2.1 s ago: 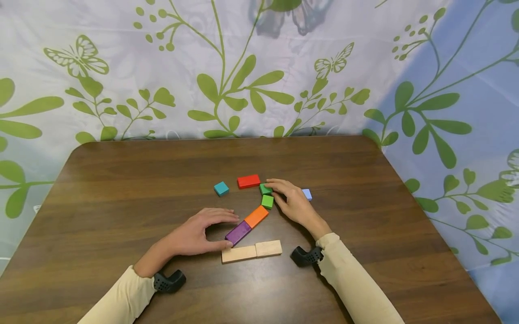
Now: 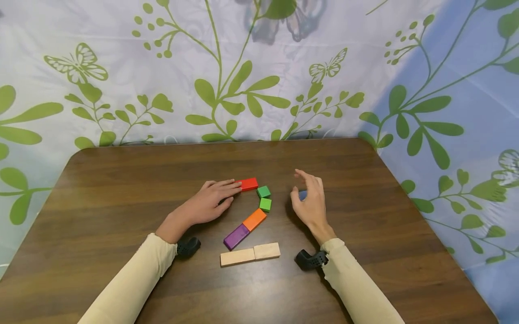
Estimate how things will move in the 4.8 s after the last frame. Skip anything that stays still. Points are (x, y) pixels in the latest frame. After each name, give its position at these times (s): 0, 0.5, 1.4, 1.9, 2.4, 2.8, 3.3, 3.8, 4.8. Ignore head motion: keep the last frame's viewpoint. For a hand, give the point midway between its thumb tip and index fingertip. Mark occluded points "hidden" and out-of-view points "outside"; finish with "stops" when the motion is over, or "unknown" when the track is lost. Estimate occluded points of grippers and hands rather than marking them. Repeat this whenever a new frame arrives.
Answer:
red rectangular block: (247, 184) (222, 179) (218, 175) stops
light blue square block: (302, 195) (302, 195) (278, 179) (262, 178) (254, 182) (252, 180) (251, 178) (249, 181) (247, 181)
left hand: (240, 195) (219, 191) (245, 190) (252, 184) (257, 183) (253, 180) (252, 177) (248, 182) (235, 193)
right hand: (300, 180) (306, 192) (284, 180) (268, 182) (260, 185) (264, 178) (263, 181) (264, 184) (248, 230)

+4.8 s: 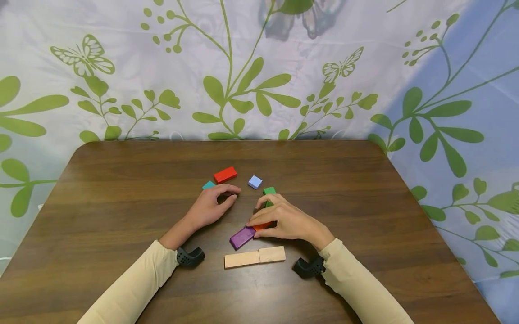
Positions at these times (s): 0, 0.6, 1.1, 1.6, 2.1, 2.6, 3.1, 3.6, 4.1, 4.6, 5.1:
right hand: (254, 233) (250, 235) (252, 235) (255, 227) (276, 208) (275, 211) (278, 197) (279, 198) (280, 189) stops

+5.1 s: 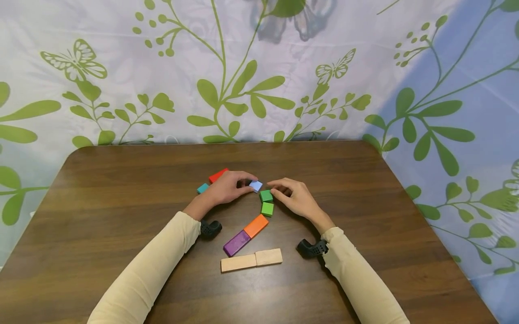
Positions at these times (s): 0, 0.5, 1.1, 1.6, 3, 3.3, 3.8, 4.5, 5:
red rectangular block: (218, 176) (218, 176) (218, 176) (221, 177) (234, 184) (232, 182) (235, 184) stops
left hand: (259, 185) (260, 185) (257, 184) (228, 174) (235, 185) (233, 183) (236, 185) stops

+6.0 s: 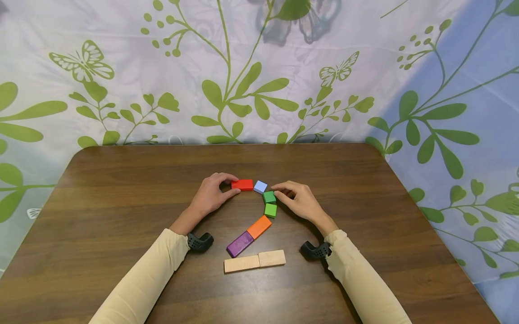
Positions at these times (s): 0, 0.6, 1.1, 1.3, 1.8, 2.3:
left hand: (242, 186) (242, 186) (239, 185) (232, 186) (221, 194) (227, 190)

